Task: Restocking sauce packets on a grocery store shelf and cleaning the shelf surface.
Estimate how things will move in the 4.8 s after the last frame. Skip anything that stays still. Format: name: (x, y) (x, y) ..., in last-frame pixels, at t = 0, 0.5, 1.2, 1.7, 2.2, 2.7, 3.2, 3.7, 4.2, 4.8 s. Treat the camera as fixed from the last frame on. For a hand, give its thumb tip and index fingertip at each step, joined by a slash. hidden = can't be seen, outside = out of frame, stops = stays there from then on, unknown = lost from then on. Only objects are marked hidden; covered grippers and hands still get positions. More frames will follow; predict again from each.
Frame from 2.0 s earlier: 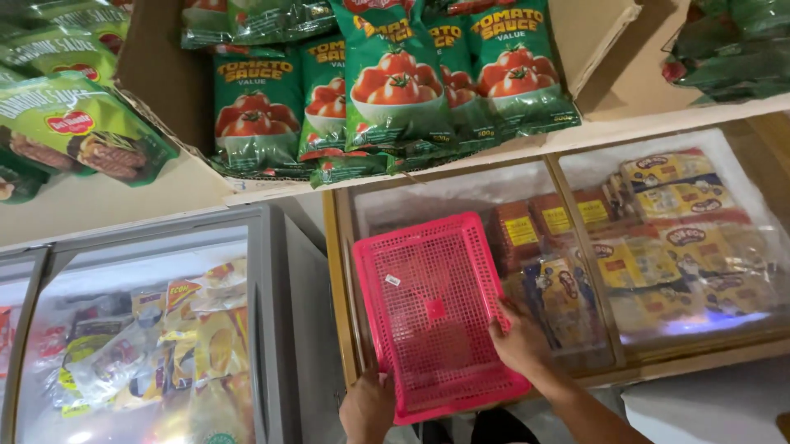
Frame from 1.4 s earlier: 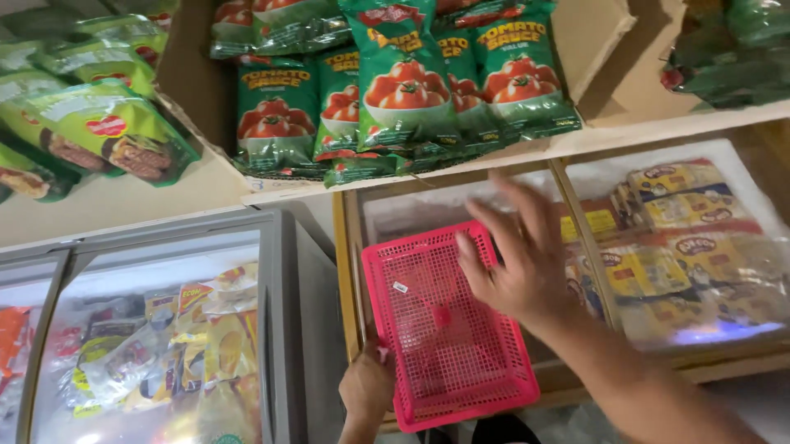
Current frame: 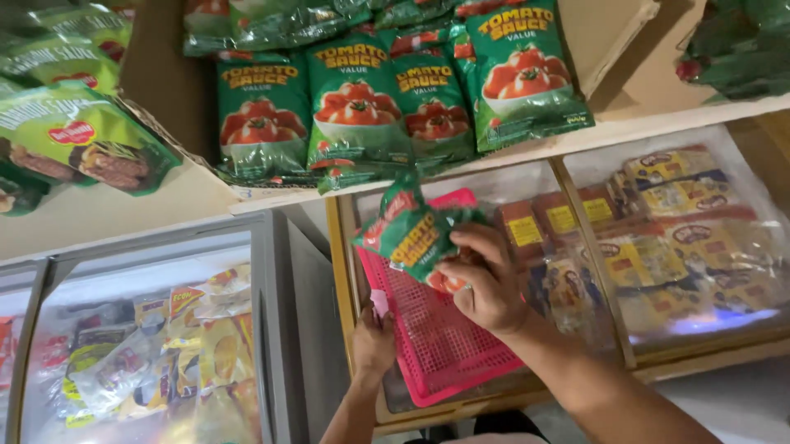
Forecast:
pair of green tomato sauce packets: (420, 238) (442, 256) (430, 309) stops
green tomato sauce packet: (525, 72) (525, 72) (525, 72) (511, 74) (461, 245) (410, 313) (388, 359) stops
green tomato sauce packet: (355, 105) (355, 105) (355, 105) (355, 105) (355, 105) (355, 105) (355, 105) (385, 149) (407, 280) (394, 306)
right hand: (449, 269)/(447, 262) (471, 276)/(462, 263) (499, 197)/(522, 164) (529, 111)/(531, 63) (477, 284)/(496, 278) (410, 346)/(420, 328) (334, 183)/(349, 85) (420, 196)/(404, 174) (419, 318)/(411, 297) (344, 254)/(342, 221)

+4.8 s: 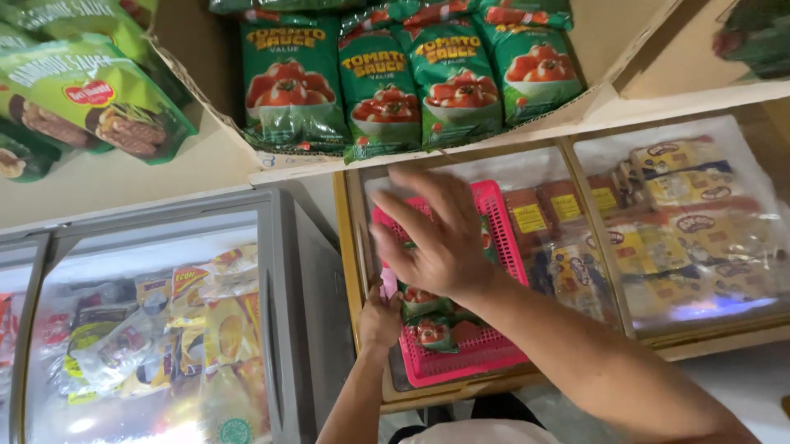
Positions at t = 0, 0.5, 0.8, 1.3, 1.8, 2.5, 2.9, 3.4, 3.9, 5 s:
green tomato sauce packet: (291, 84) (330, 93) (416, 228) (444, 260) (441, 256) (441, 256) (441, 256) (441, 256) (441, 256) hidden
green tomato sauce packet: (457, 84) (457, 84) (457, 84) (457, 84) (457, 84) (469, 107) (462, 247) (458, 258) stops
green tomato sauce packet: (535, 67) (535, 67) (535, 67) (535, 67) (535, 67) (535, 67) (535, 67) (535, 67) (501, 65) (477, 287)
right hand: (376, 226)/(380, 191) (374, 116)/(348, 81) (447, 257)/(454, 222) (457, 280)/(452, 255) (427, 174)/(442, 124) (482, 170)/(501, 179) (440, 269)/(448, 268) (503, 117)/(529, 65) (526, 99)/(519, 85) (378, 185)/(405, 112)

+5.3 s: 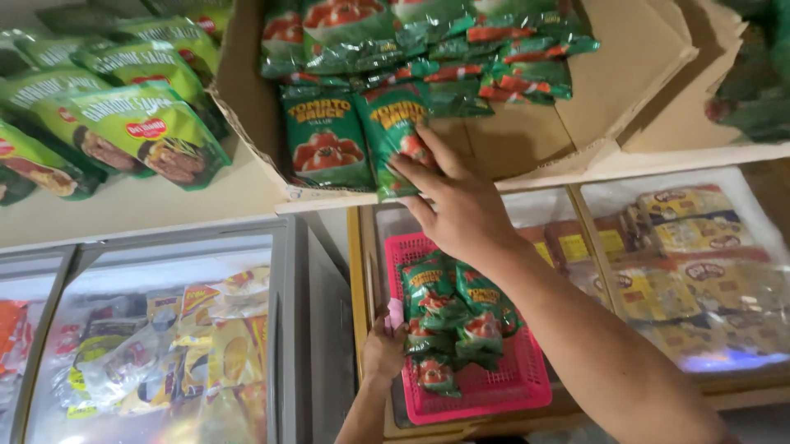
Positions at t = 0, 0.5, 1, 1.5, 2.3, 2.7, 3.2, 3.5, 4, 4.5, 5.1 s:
small pink cloth: (395, 313) (394, 310) (379, 300) (470, 293) (532, 271) (529, 297) (487, 298) (499, 245) (473, 186) (518, 231) (492, 294)
green tomato sauce packet: (399, 139) (442, 248) (472, 284) (498, 267) (498, 267) (498, 267) (498, 267) hidden hidden hidden hidden
green tomato sauce packet: (326, 142) (326, 142) (326, 142) (326, 142) (421, 132) (496, 265) (465, 294) (497, 300) stops
green tomato sauce packet: hidden hidden hidden hidden hidden (386, 55) (386, 55) (386, 55) (385, 35) (484, 190) (463, 271)
left hand: (405, 324)/(387, 316) (405, 322)/(388, 320) (376, 307)/(371, 304) (468, 288)/(454, 265) (348, 180)/(365, 143) (444, 278)/(459, 258) (446, 312)/(451, 284) (444, 207)/(448, 193) (351, 66)/(357, 32) (415, 220)/(429, 196) (426, 289)/(431, 271)
right hand: (409, 201)/(396, 160) (458, 302)/(452, 280) (460, 317)/(466, 296) (480, 302)/(469, 277) (522, 259)/(531, 262) (508, 284)/(517, 245) (489, 303)/(474, 275) (487, 231)/(491, 214) (458, 172)/(457, 125) (495, 214)/(511, 190) (488, 286)/(489, 278)

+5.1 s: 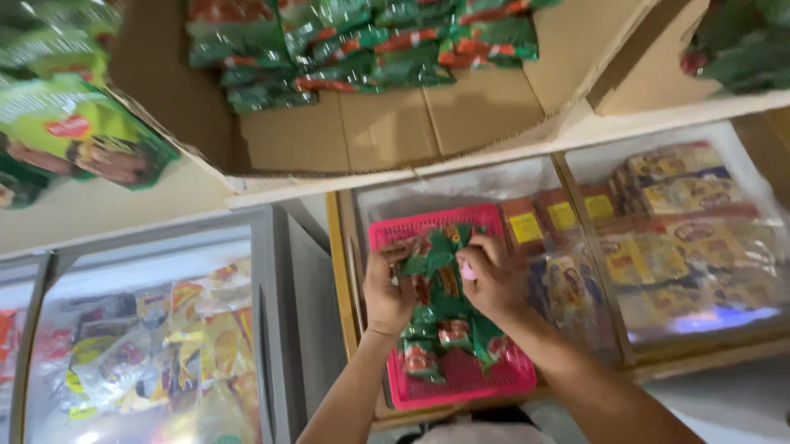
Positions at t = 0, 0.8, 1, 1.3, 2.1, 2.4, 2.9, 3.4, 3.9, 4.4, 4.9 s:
small pink cloth: (468, 270) (471, 108) (463, 62) (474, 22) (502, 331) (466, 312) (464, 320) (490, 296) (508, 254) (453, 136) (449, 60)
green tomato sauce packet: hidden outside outside outside (462, 237) (444, 280) (440, 290) stops
green tomato sauce packet: hidden outside outside outside outside outside (408, 82) (485, 252) (483, 253) (490, 286) (490, 286)
left hand: (398, 271)/(402, 253) (428, 137)/(430, 114) (417, 64)/(409, 8) (407, 70)/(391, 10) (389, 26)/outside outside (340, 51)/(356, 27) (469, 237)/(482, 231) (493, 280)/(498, 267) (376, 100)/(352, 45) (320, 48)/(326, 22)
right hand: (464, 262)/(464, 254) (464, 92)/(461, 53) (464, 66)/outside (472, 5)/outside (482, 316)/(494, 298) (459, 303)/(459, 289) (460, 320)/(458, 307) (522, 273)/(503, 281) (498, 246)/(501, 231) (450, 135)/(439, 85) (440, 45)/(445, 28)

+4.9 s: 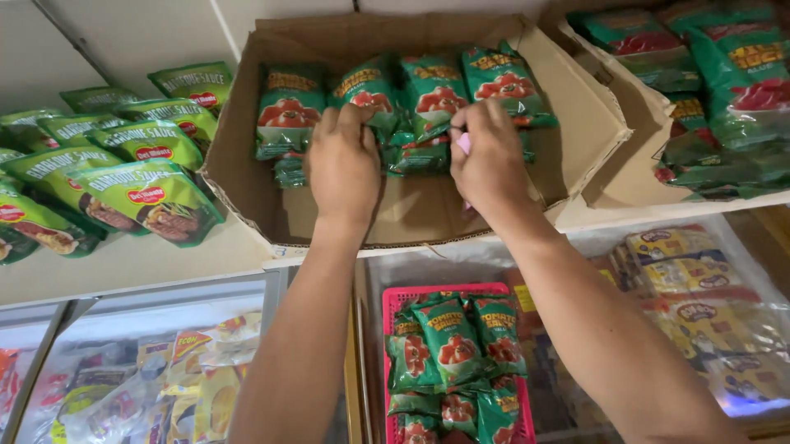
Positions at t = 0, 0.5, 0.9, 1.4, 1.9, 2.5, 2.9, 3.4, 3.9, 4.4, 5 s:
small pink cloth: (464, 144) (504, 270) (533, 396) (479, 373) (505, 343) (510, 213) (496, 190) (565, 288) (455, 429) (473, 404) (496, 374)
green tomato sauce packet: (367, 99) (410, 216) (438, 347) (421, 321) (418, 336) (419, 352) stops
green tomato sauce packet: (436, 96) (472, 229) (485, 309) (477, 322) (471, 331) (484, 335) stops
green tomato sauce packet: (506, 86) (506, 86) (506, 86) (506, 86) (506, 86) (506, 86) (511, 143) (525, 233) (441, 386) (432, 394) (423, 404)
bunch of green tomato sauce packets: hidden (404, 117) (404, 117) (404, 117) (404, 117) (404, 117) (404, 117) (415, 106) (425, 180) (443, 347) (466, 434)
left hand: (362, 132)/(369, 114) (413, 251)/(422, 250) (446, 386)/(434, 394) (421, 365)/(433, 346) (435, 371)/(412, 321) (466, 282)/(463, 262) (409, 163)/(416, 112) (390, 120)/(383, 91) (397, 174)/(383, 162) (425, 341)/(390, 304) (433, 442)/(429, 425)
right hand: (457, 133)/(462, 121) (504, 245)/(510, 235) (507, 384)/(526, 367) (474, 370)/(475, 360) (486, 336)/(482, 322) (490, 195)/(502, 171) (494, 199)/(496, 135) (520, 257)/(556, 239) (449, 419)/(431, 386) (451, 400)/(443, 369) (478, 372)/(467, 346)

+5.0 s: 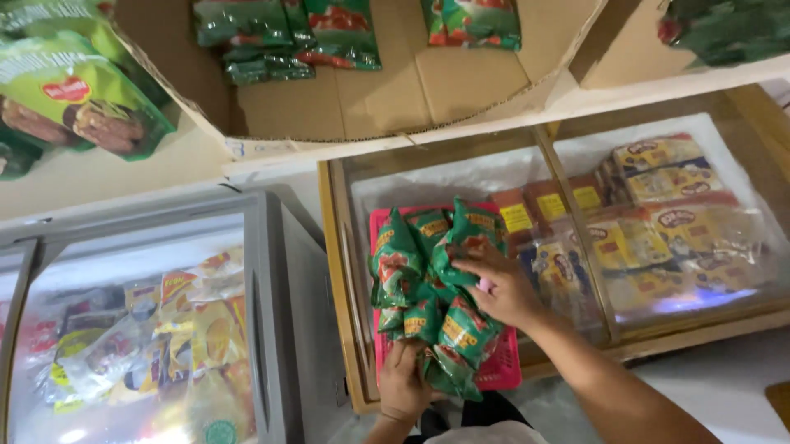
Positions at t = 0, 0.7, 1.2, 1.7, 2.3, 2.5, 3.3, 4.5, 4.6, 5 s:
pink plastic basket: (444, 300) (444, 300) (443, 303) (443, 308) (446, 302) (452, 285) stops
small pink cloth: (485, 285) (456, 333) (473, 310) (496, 267) (499, 247) (499, 223) (488, 32) (465, 332) (467, 327) (492, 116)
bunch of green tomato sauce packets: (457, 343) (454, 325) (457, 327) (457, 327) (457, 327) (457, 327) (457, 327) (457, 327) (457, 327) hidden
green tomato sauce packet: (479, 17) (479, 17) (479, 17) (479, 17) (479, 17) (479, 17) outside (437, 283) (437, 282) (439, 300)
left hand: (425, 354)/(420, 339) (418, 364)/(417, 338) (372, 333)/(362, 333) (381, 354)/(380, 357) (376, 344)/(364, 327) (403, 281)/(391, 280) (433, 85)/(412, 50) (432, 279)/(435, 254) (431, 281)/(434, 254) (421, 282)/(407, 259)
right hand: (467, 285)/(456, 260) (452, 332)/(420, 319) (466, 299)/(449, 295) (491, 265)/(487, 256) (491, 251)/(483, 225) (485, 210)/(478, 174) (491, 45)/(472, 12) (463, 328)/(438, 318) (465, 328)/(437, 318) (474, 92)/(473, 56)

